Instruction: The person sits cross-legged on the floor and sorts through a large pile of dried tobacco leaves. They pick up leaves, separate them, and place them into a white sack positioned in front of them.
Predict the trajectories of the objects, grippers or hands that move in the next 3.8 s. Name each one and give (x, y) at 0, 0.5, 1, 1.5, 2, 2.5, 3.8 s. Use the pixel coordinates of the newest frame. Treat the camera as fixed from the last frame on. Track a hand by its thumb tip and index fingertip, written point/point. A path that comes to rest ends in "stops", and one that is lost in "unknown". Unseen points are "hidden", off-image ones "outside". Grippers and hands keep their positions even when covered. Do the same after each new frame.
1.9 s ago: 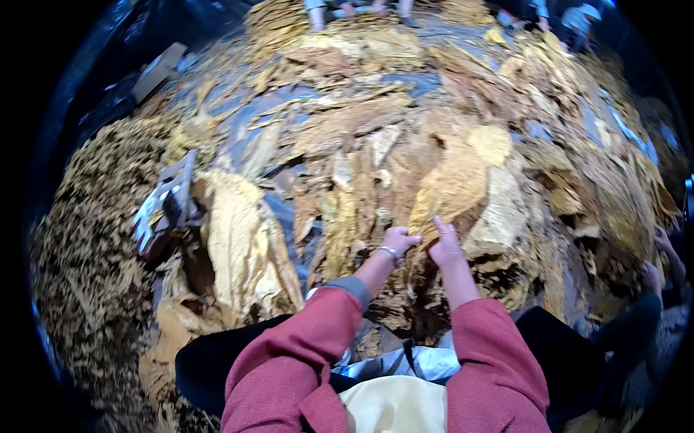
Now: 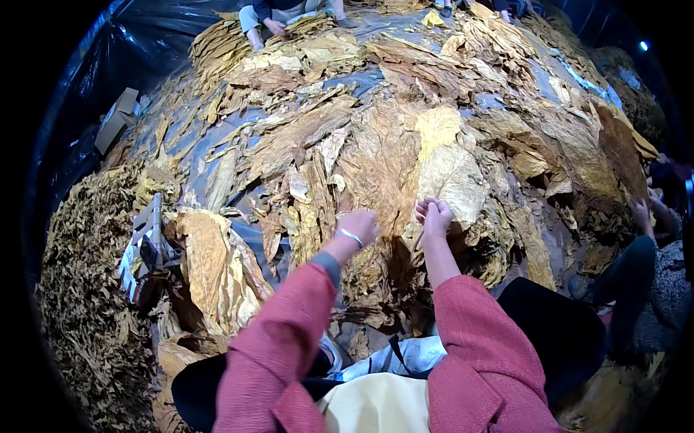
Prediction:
bunch of wrinkled tan-brown tobacco leaves: (382, 179) (382, 179) (377, 184) (366, 189) (343, 193) (335, 195) (331, 184)
left hand: (376, 230)/(368, 221) (379, 246)/(367, 218) (360, 232)/(353, 216) (369, 221)/(368, 221) (344, 226)/(346, 233) (341, 229)/(352, 230) (356, 237)/(351, 235)
right hand: (430, 203)/(427, 199) (420, 207)/(417, 203) (396, 218)/(402, 210) (378, 222)/(376, 211) (392, 228)/(395, 219) (380, 254)/(380, 240) (402, 222)/(401, 218)

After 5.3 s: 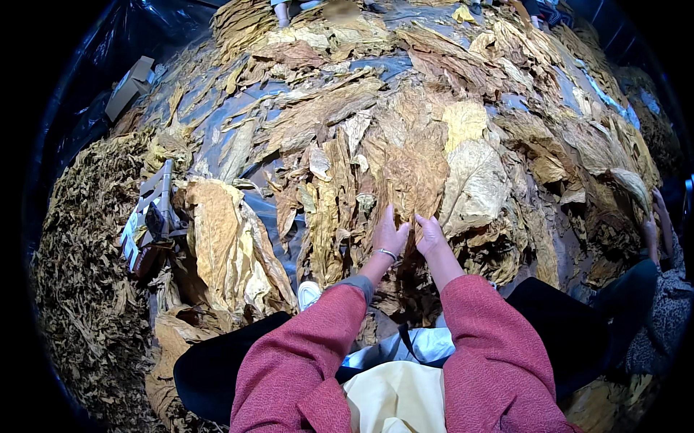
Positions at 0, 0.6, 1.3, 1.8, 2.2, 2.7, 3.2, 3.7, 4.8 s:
bunch of wrinkled tan-brown tobacco leaves: (412, 175) (399, 176) (363, 191) (352, 181) (355, 176) (355, 178) (340, 179) (339, 191) (332, 185)
left hand: (408, 225)/(389, 205) (395, 214)/(393, 209) (350, 217)/(344, 216) (344, 214)/(335, 214) (351, 215)/(344, 219) (351, 218)/(344, 222) (345, 214)/(333, 210) (343, 216)/(330, 209) (375, 214)/(372, 212)
right hand: (415, 213)/(417, 207) (405, 214)/(404, 207) (418, 228)/(426, 216) (411, 228)/(419, 217) (407, 225)/(416, 221) (406, 227)/(413, 225) (415, 216)/(419, 220) (408, 215)/(415, 218) (395, 204)/(394, 204)

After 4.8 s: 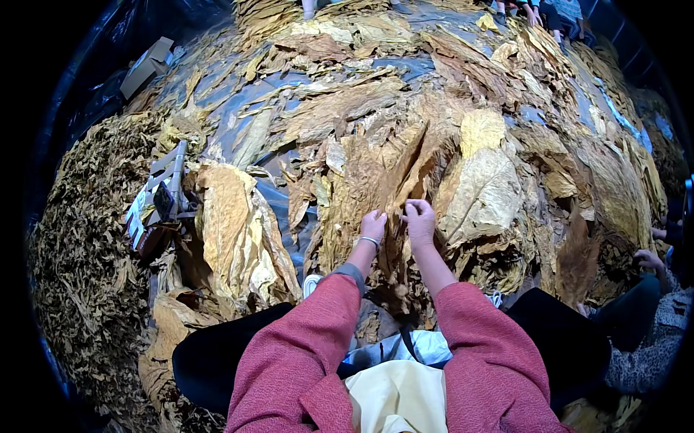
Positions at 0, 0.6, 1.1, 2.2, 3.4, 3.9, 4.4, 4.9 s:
reddish-brown tobacco leaf with pale underside: (406, 182) (395, 186) (401, 182) (392, 195) (388, 172) (415, 166) (416, 172) (399, 164)
left hand: (387, 212)/(383, 210) (381, 214)/(379, 212) (405, 216)/(399, 216) (379, 196)/(381, 203) (373, 160)/(381, 159) (393, 197)/(389, 194) (412, 211)/(397, 203) (410, 208)/(399, 210)
right hand: (409, 204)/(407, 203) (417, 213)/(419, 210) (409, 208)/(413, 210) (433, 208)/(423, 212) (416, 178)/(393, 183) (417, 190)/(417, 183) (413, 199)/(414, 191) (409, 202)/(406, 193)

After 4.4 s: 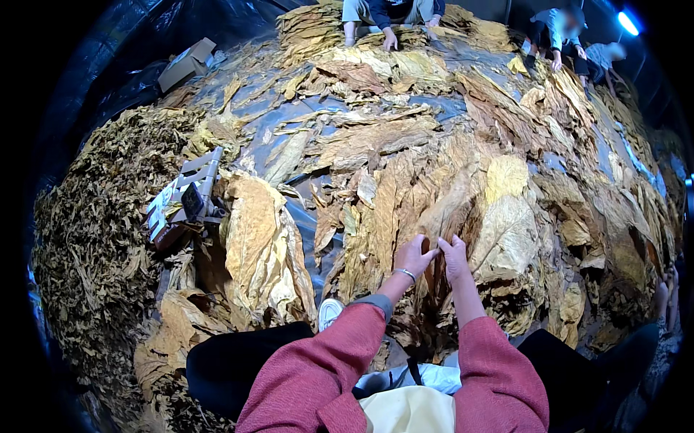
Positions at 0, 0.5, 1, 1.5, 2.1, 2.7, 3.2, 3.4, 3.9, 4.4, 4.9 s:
bunch of wrinkled tan-brown tobacco leaves: (393, 200) (393, 200) (393, 200) (393, 200) (393, 200) (393, 200) (384, 230) (392, 228) (425, 226) (449, 226) (440, 228)
reddish-brown tobacco leaf with pale underside: (445, 214) (429, 205) (324, 136) (79, 350) hidden hidden hidden hidden hidden hidden hidden
left hand: (435, 250)/(422, 241) (433, 247)/(422, 248) (332, 148)/(324, 147) (79, 347)/(86, 363) (163, 143)/(169, 143) (397, 268)/(379, 243) (374, 255)/(367, 246) (380, 255)/(374, 245) (423, 275)/(422, 259) (436, 268)/(436, 261) (420, 267)/(407, 267)
right hand: (437, 238)/(439, 231) (434, 241)/(431, 232) (449, 230)/(445, 228) (451, 224)/(447, 222) (441, 235)/(439, 234) (442, 257)/(438, 254) (418, 264)/(416, 264) (414, 261)/(414, 258) (424, 250)/(425, 254) (436, 255)/(430, 259) (429, 260)/(427, 259)

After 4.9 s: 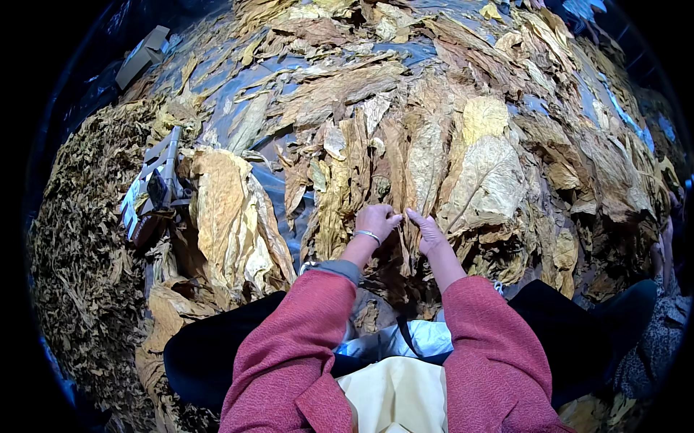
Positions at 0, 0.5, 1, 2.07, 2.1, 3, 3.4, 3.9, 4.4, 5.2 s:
bunch of wrinkled tan-brown tobacco leaves: (420, 173) (413, 179) (417, 177) (406, 155) (406, 155) (303, 91) (94, 185) (95, 365) (149, 325) hidden
left hand: (402, 217)/(388, 218) (389, 207)/(381, 211) (407, 213)/(397, 197) (400, 199)/(398, 201) (400, 199)/(398, 200) (292, 103)/(293, 101) (75, 148)/(80, 143) (93, 358)/(95, 355) (156, 341)/(155, 346) (119, 256)/(118, 259)
right hand: (411, 209)/(409, 208) (412, 210)/(412, 206) (411, 201)/(404, 202) (404, 193)/(405, 189) (404, 193)/(405, 189) (403, 182)/(396, 188) (434, 175)/(421, 178) (426, 178)/(416, 182) (431, 184)/(421, 187) (413, 200)/(409, 203)

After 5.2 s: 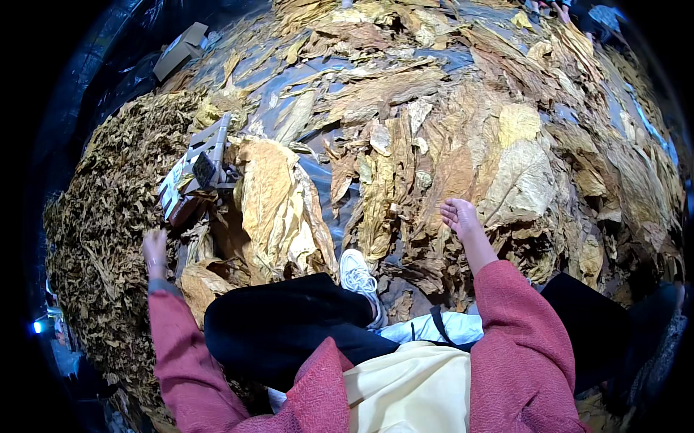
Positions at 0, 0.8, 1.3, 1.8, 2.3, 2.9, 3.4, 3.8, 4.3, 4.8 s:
pale cream and tan tobacco leaf: (453, 171) (453, 171) (450, 174) (461, 171) (474, 182) (478, 182) (483, 172) (514, 177) (505, 160) (512, 159)
left hand: (161, 232)/(158, 235) (431, 209)/(424, 199) (434, 209)/(433, 207) (449, 204)/(440, 195) (442, 211)/(427, 202) (439, 212)/(430, 206) (439, 193)/(438, 185) (463, 216)/(466, 208) (431, 197)/(424, 183) (395, 194)/(392, 195)
right hand: (450, 198)/(446, 201) (457, 201)/(455, 202) (453, 200)/(451, 202) (462, 199)/(463, 199) (508, 187)/(506, 186) (495, 191)/(501, 191) (496, 192)/(507, 189) (535, 168)/(544, 165) (500, 168)/(506, 166) (459, 207)/(471, 199)

